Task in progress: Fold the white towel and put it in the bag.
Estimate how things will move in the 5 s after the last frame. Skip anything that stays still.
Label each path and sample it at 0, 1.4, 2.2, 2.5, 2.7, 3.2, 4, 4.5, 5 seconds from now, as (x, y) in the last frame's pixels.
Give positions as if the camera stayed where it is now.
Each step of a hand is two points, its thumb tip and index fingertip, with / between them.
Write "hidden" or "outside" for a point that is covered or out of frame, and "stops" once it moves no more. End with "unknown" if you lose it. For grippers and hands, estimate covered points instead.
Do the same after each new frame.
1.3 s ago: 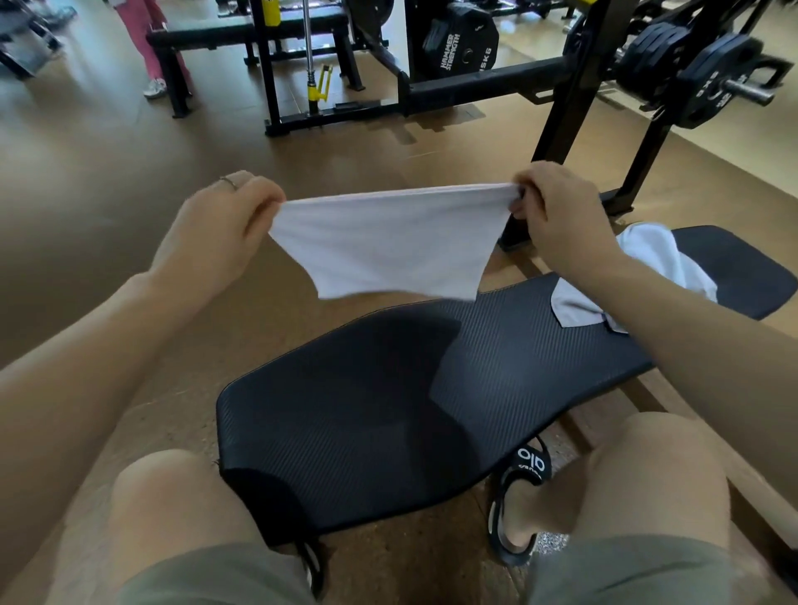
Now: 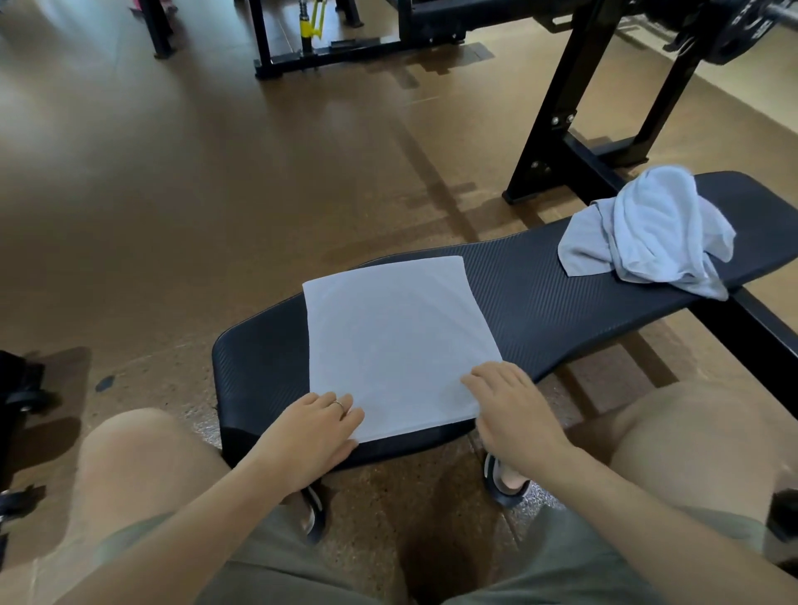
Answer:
white towel: (397, 347) (396, 350) (396, 349) (397, 344) (397, 345) (393, 354) (392, 353) (397, 350) (367, 349)
left hand: (350, 447)/(342, 432) (347, 457)/(347, 440) (364, 453)/(373, 446) (391, 375)/(383, 343) (383, 382)/(367, 340) (367, 313)/(351, 282) (509, 418)/(492, 388) (497, 409)/(494, 398) (371, 413)/(366, 431)
right hand: (490, 410)/(470, 381) (434, 428)/(428, 435) (430, 439)/(425, 444) (402, 386)/(401, 347) (427, 376)/(436, 335) (417, 300)/(422, 275) (461, 266)/(459, 259) (462, 265)/(466, 261) (408, 233)/(401, 233)

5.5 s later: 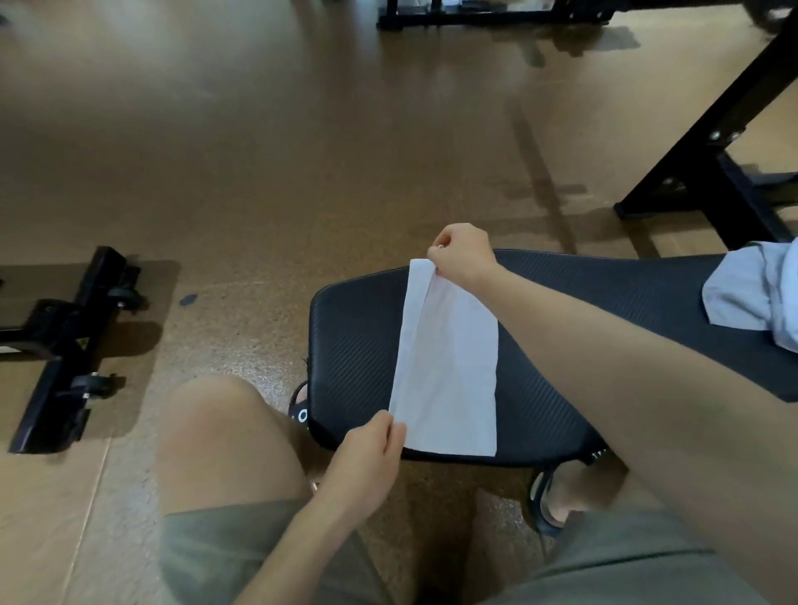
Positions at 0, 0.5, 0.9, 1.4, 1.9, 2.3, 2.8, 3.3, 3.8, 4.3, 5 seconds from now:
white towel: (449, 362) (445, 359) (445, 355) (446, 357) (440, 360) (436, 355) (445, 344) (447, 348) (448, 345) (451, 336) (453, 338)
left hand: (400, 422)/(391, 450) (396, 420)/(390, 448) (402, 416)/(396, 443) (383, 424)/(384, 437) (384, 364)/(383, 365) (405, 329)/(412, 291) (407, 316)/(420, 275) (392, 321)/(407, 293) (401, 444)/(421, 409) (407, 430)/(420, 413) (385, 428)/(410, 420)
right hand: (440, 250)/(432, 254) (424, 259)/(418, 264) (425, 252)/(430, 257) (416, 258)/(421, 263) (435, 281)/(438, 257) (439, 333)/(451, 296) (438, 394)/(447, 351) (436, 454)/(441, 385) (452, 457)/(444, 396) (470, 440)/(451, 400) (476, 418)/(469, 411)

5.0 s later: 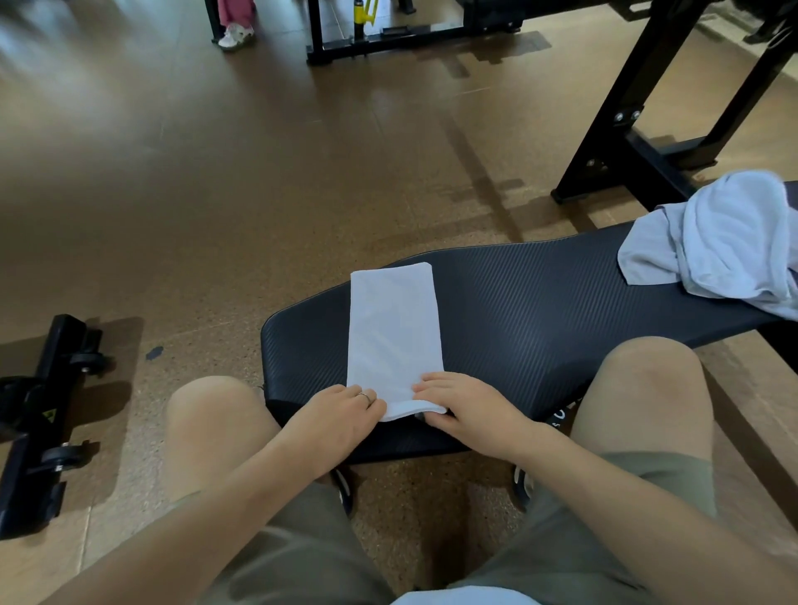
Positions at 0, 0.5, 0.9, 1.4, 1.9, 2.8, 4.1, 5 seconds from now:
white towel: (394, 339) (398, 337) (396, 339) (396, 338) (396, 333) (395, 320) (394, 314) (399, 360)
left hand: (346, 436)/(366, 424) (367, 382)/(361, 393) (370, 364)/(366, 380) (351, 400)/(358, 392) (361, 402)/(382, 376) (369, 348)/(369, 338) (393, 363)/(377, 332) (363, 357)/(368, 349)
right hand: (423, 410)/(419, 404) (427, 367)/(462, 390) (434, 348)/(453, 380) (439, 350)/(451, 360) (427, 371)/(439, 369) (435, 333)/(438, 322) (434, 350)/(425, 316) (425, 332)/(426, 330)

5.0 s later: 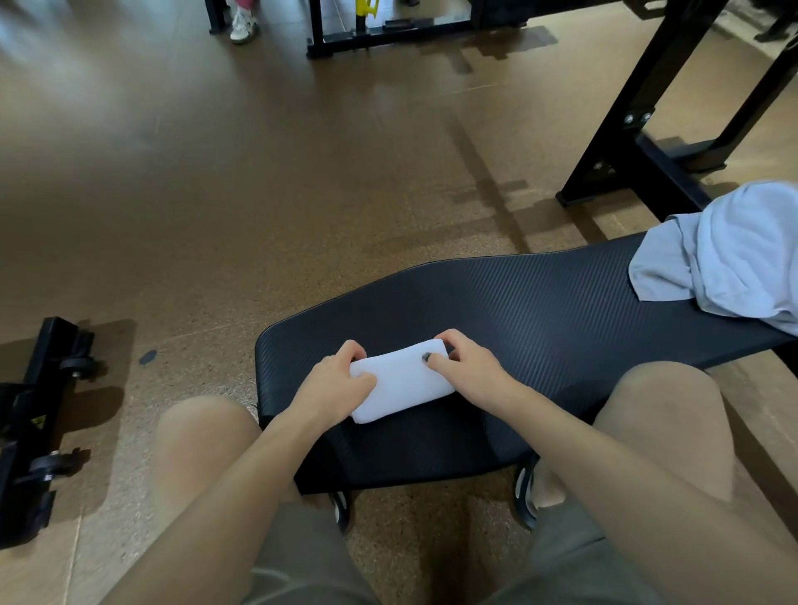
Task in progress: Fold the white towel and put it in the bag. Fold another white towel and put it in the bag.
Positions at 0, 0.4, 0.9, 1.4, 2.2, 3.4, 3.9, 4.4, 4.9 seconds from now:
white towel: (400, 380) (412, 398) (429, 413) outside outside hidden hidden hidden hidden
left hand: (362, 377)/(367, 368) (382, 402)/(383, 385) (414, 435)/(425, 413) outside outside outside outside (651, 335)/(639, 338) (603, 323)/(589, 308)
right hand: (428, 351)/(429, 348) (437, 378)/(432, 373) (457, 382)/(483, 369) outside outside outside outside (740, 377)/(753, 349) (699, 304)/(701, 299)

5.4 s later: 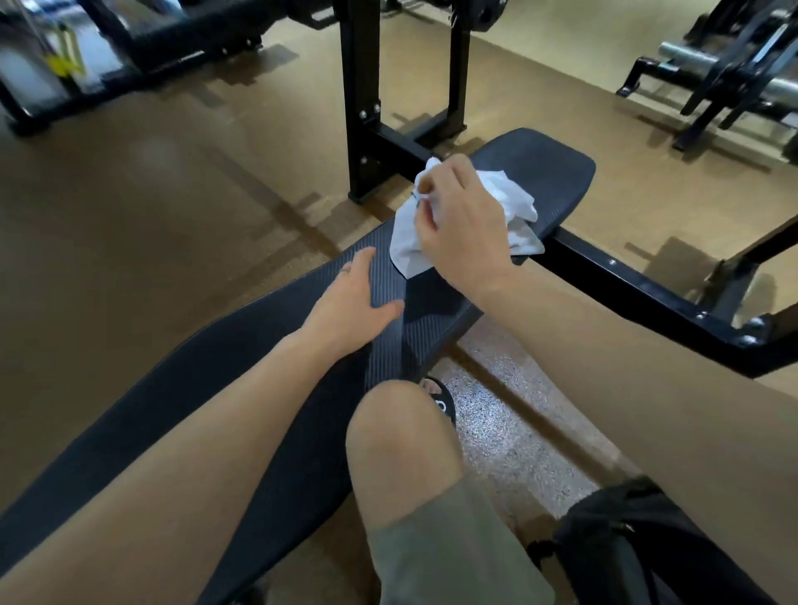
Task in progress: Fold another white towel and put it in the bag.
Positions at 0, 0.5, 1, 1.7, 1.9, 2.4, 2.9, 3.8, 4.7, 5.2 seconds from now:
white towel: (468, 206) (350, 354) (206, 430) (177, 443) (190, 431) (248, 441) (229, 374) (250, 426) (229, 409) (216, 388)
left hand: (401, 303)/(371, 246) (310, 318)/(324, 302) (135, 343)/(156, 359) (119, 354)/(125, 369) (45, 363)/(45, 394) (131, 394)/(134, 397) (127, 414)/(113, 401) (182, 413)/(198, 371) (151, 431)/(150, 430) (39, 445)/(46, 448)
right hand: (428, 197)/(430, 195) (291, 288)/(272, 268) (244, 416)/(231, 355) (202, 428)/(209, 427) (238, 384)/(260, 398) (179, 373)/(188, 382) (222, 298)/(233, 300) (180, 286)/(178, 289) (224, 283)/(210, 271) (327, 237)/(323, 241)

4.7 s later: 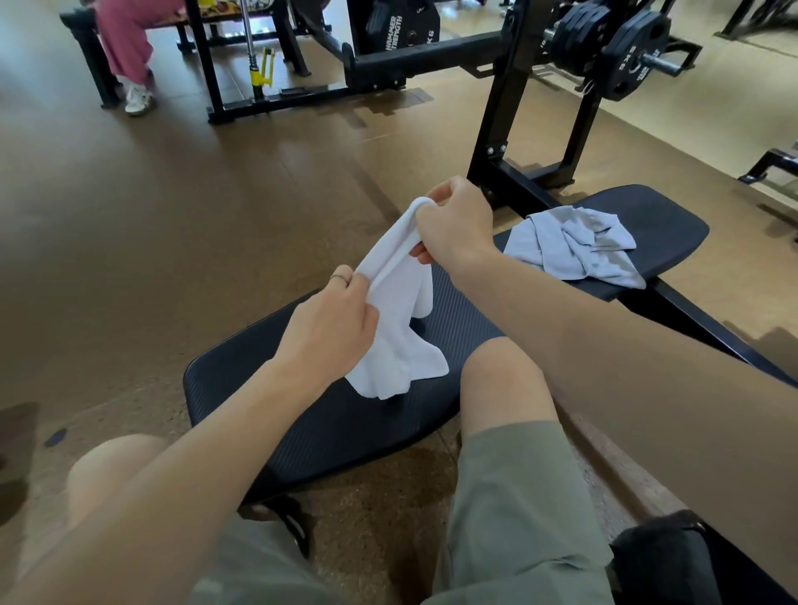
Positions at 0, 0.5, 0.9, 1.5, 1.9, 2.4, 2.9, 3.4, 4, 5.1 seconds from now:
white towel: (397, 309) (385, 297) (346, 331) (373, 325) (387, 334) (395, 331) (406, 323) (408, 307) (363, 290) (351, 308)
left hand: (356, 301)/(352, 302) (308, 281)/(304, 287) (338, 258)/(355, 254) (370, 251)/(352, 235) (378, 256)/(366, 247) (377, 270)/(372, 277) (383, 305)/(374, 308) (331, 343)/(328, 348) (253, 256)/(261, 262) (222, 277)/(223, 283)
right hand: (437, 214)/(429, 205) (495, 210)/(487, 214) (397, 273)/(385, 244) (393, 262)/(395, 263) (390, 257)/(386, 256) (400, 249)/(397, 250) (407, 236)/(399, 237) (461, 201)/(439, 185) (474, 221)/(467, 212) (462, 246)/(466, 251)

